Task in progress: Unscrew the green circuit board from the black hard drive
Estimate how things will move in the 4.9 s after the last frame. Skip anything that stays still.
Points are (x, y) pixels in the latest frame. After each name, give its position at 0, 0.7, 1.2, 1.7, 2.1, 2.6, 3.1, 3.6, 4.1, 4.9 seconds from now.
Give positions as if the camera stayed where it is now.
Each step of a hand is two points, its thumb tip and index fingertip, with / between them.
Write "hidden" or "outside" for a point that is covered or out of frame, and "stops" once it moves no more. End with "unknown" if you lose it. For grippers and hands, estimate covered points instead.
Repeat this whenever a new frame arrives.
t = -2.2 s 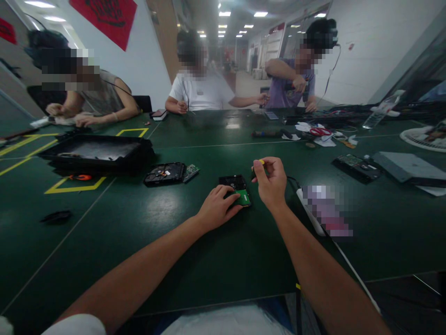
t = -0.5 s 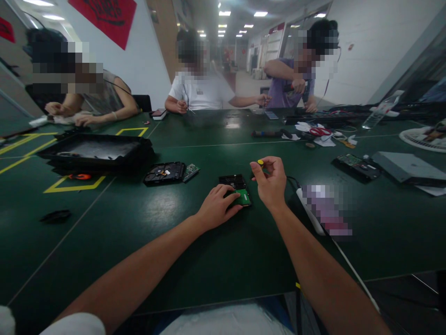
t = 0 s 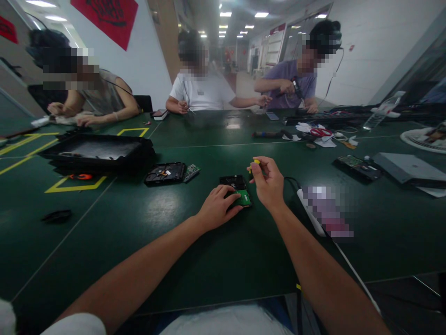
right hand: (254, 164)/(254, 159) (257, 163)/(254, 157) (255, 165)/(251, 158) (254, 165)/(247, 161) (251, 167)/(248, 164) (252, 167)/(249, 164) (249, 168)/(249, 166) (251, 168)/(249, 165) (250, 167)/(247, 165) (254, 165)/(250, 161)

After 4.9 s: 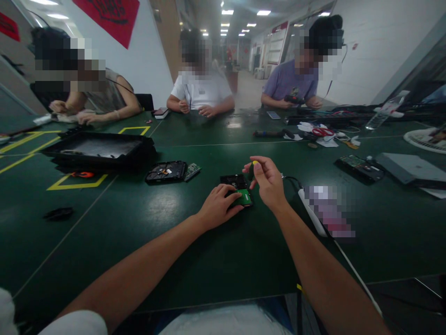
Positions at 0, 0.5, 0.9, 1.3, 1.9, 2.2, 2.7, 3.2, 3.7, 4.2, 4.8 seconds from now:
black screwdriver with yellow cap: (252, 172) (252, 171) (252, 171) (253, 170) (254, 169) (256, 169) (253, 167) (253, 166) (253, 164) (254, 166) (246, 161)
right hand: (256, 164)/(251, 160) (254, 164)/(253, 161) (251, 166)/(250, 162) (256, 164)/(252, 160) (260, 162)/(253, 157) (251, 167)/(251, 161) (247, 168)/(253, 162) (251, 167)/(251, 156) (251, 170)/(251, 156) (246, 170)/(249, 157) (242, 166)/(241, 156)

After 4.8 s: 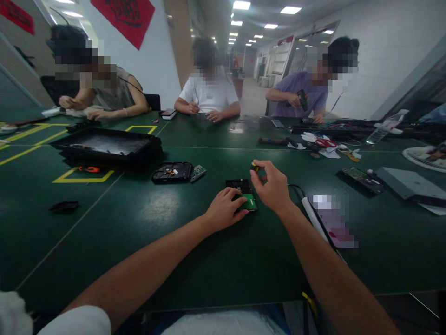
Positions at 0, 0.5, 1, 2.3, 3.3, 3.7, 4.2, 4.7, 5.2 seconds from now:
black screwdriver with yellow cap: (256, 167) (260, 168) (265, 168) (263, 170) (265, 171) (265, 171) stops
right hand: (252, 171)/(252, 162) (253, 171)/(258, 163) (261, 171)/(262, 162) (258, 173)/(264, 163) (258, 174)/(263, 163) (259, 174)/(263, 162) stops

